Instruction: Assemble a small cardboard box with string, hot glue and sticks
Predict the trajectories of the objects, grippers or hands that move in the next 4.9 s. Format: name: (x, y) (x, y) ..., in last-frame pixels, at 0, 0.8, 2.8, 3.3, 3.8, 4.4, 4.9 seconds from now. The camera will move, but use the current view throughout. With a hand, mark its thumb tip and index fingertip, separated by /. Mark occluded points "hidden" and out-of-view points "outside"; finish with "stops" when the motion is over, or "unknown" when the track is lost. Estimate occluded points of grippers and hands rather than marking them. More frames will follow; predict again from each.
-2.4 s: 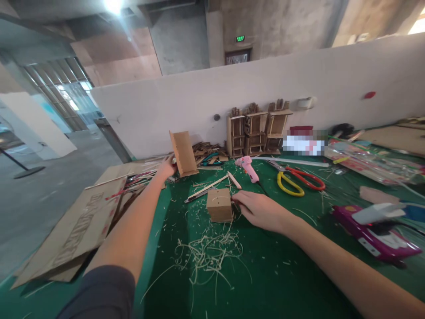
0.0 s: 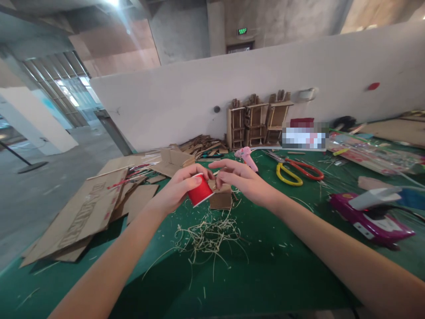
red thread spool: (199, 190) (196, 165) (177, 169) (167, 163) (155, 171) (157, 183) (148, 168)
left hand: (203, 178)/(206, 179) (200, 159)/(194, 157) (179, 170)/(172, 160) (158, 154)/(161, 159) (155, 164)/(152, 165) (155, 181)/(160, 174) (143, 159)/(150, 163)
right hand: (217, 176)/(207, 169) (216, 188)/(214, 186) (194, 187)/(203, 146) (210, 161)/(204, 147) (253, 144)/(250, 134) (255, 149)/(251, 142) (249, 162)/(242, 158)

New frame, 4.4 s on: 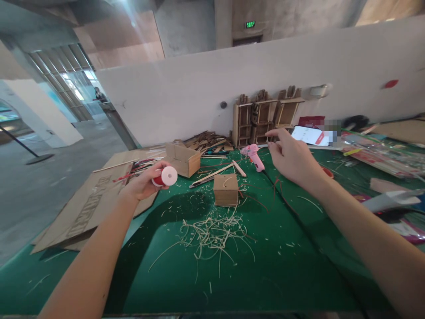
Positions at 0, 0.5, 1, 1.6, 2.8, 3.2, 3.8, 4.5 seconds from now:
red thread spool: (165, 177) (156, 162) (154, 160) (170, 171) (162, 143) (172, 103) (199, 117) (190, 123)
small knife with dark handle: (201, 183) (201, 183) (201, 183) (201, 183) (201, 183) (201, 183) (205, 175) (226, 156)
left hand: (164, 174)/(168, 168) (151, 152)/(158, 157) (166, 159)/(152, 154) (181, 171)/(173, 169) (176, 151)/(162, 126) (191, 122)/(175, 74) (216, 134)/(207, 96) (207, 136)/(195, 103)
right hand: (269, 144)/(264, 137) (262, 158)/(253, 154) (244, 176)/(237, 172) (247, 174)/(238, 171) (227, 166)/(220, 164) (223, 177)/(215, 173) (215, 173)/(215, 172) (225, 142)/(218, 138)

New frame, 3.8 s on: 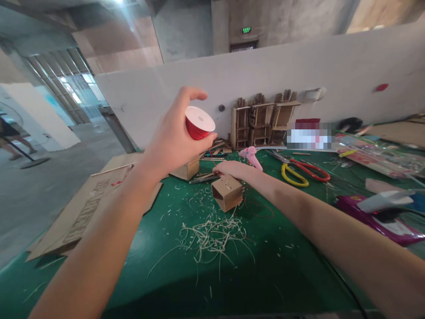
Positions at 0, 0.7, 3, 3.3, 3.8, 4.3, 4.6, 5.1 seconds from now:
red thread spool: (199, 123) (190, 129) (183, 157) (175, 148) (172, 145) (182, 144) (187, 142) (183, 151)
small knife with dark handle: (204, 178) (224, 159) (247, 154) (240, 160) (233, 160) (238, 163) (241, 163) (242, 156)
left hand: (215, 139)/(206, 103) (206, 140)/(195, 109) (195, 145)/(195, 146) (184, 135)/(183, 135) (177, 128)/(176, 133) (194, 145)/(192, 132) (192, 148)/(197, 135) (192, 151)/(193, 151)
right hand: (214, 176)/(215, 174) (224, 146)/(216, 141) (249, 156)/(241, 164) (241, 168)/(234, 165) (236, 168)/(235, 171) (240, 165)/(242, 174) (242, 163)/(244, 175) (245, 162)/(244, 165)

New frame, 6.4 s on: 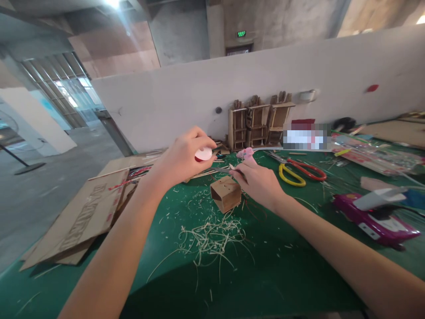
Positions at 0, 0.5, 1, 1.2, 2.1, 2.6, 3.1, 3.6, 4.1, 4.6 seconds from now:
red thread spool: (203, 155) (201, 152) (203, 155) (207, 158) (213, 168) (220, 179) (220, 178) (214, 176) (210, 169) (207, 168)
small knife with dark handle: (232, 172) (230, 176) (230, 180) (233, 172) (235, 160) (230, 160) stops
left hand: (214, 156)/(216, 149) (211, 153)/(212, 147) (211, 155)/(213, 150) (217, 160)/(218, 154) (223, 157)/(216, 139) (238, 172)/(238, 158) (233, 170)/(235, 164) (230, 168)/(229, 166) (223, 160)/(222, 161) (219, 156)/(216, 158)
right hand: (233, 172)/(237, 177) (231, 174)/(239, 183) (231, 178)/(240, 186) (234, 171)/(241, 179) (239, 161)/(242, 176) (236, 163)/(241, 178) (234, 164)/(234, 175) (234, 168)/(228, 167) (236, 167)/(233, 171) (236, 165)/(235, 170)

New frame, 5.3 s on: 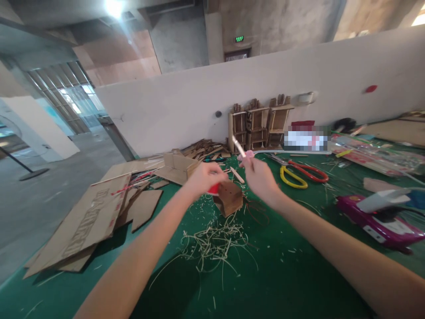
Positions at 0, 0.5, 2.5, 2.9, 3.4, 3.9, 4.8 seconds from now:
red thread spool: (213, 188) (202, 168) (176, 154) (172, 156) (167, 159) (163, 161) (163, 161)
small cardboard box with holes: (229, 199) (229, 199) (229, 199) (229, 199) (229, 199) (231, 173) (220, 192)
open cardboard tray: (178, 168) (178, 168) (178, 168) (187, 156) (180, 170) stops
small knife with dark handle: (240, 149) (240, 150) (237, 180) (226, 168) (211, 163) stops
left hand: (233, 175)/(227, 180) (217, 156)/(213, 161) (181, 146)/(181, 142) (182, 143)/(181, 138) (189, 178)/(189, 170) (188, 173)/(186, 172) (207, 185)/(213, 178)
right hand: (245, 158)/(240, 168) (246, 158)/(241, 167) (238, 158)/(233, 159) (228, 149)/(227, 158) (214, 157)/(210, 153) (237, 180)/(227, 158) (250, 169)/(248, 174)

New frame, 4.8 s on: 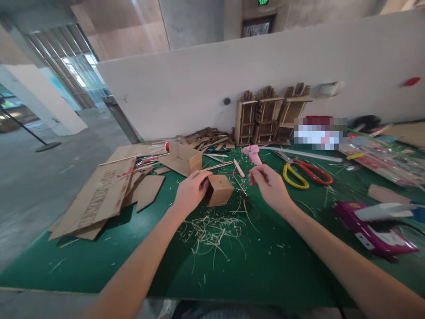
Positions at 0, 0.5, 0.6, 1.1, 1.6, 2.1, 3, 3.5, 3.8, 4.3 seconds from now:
length of red string: (248, 202) (245, 203) (244, 205) (234, 197) (231, 196) (231, 191) (233, 189) stops
left hand: (207, 181)/(213, 175) (206, 188)/(215, 186) (207, 190)/(216, 187) (218, 195)/(228, 192) (216, 192)/(223, 184) (219, 191)/(225, 182) (220, 201)/(221, 175) (222, 204)/(217, 170) (224, 203)/(216, 170) (227, 206)/(221, 173)
right hand: (251, 170)/(249, 174) (246, 188)/(243, 188) (243, 193)/(238, 180) (232, 207)/(225, 198) (227, 206)/(226, 195) (232, 200)/(229, 194) (234, 195)/(232, 191) (234, 196)/(228, 191) (235, 193)/(230, 192) (236, 194)/(231, 193)

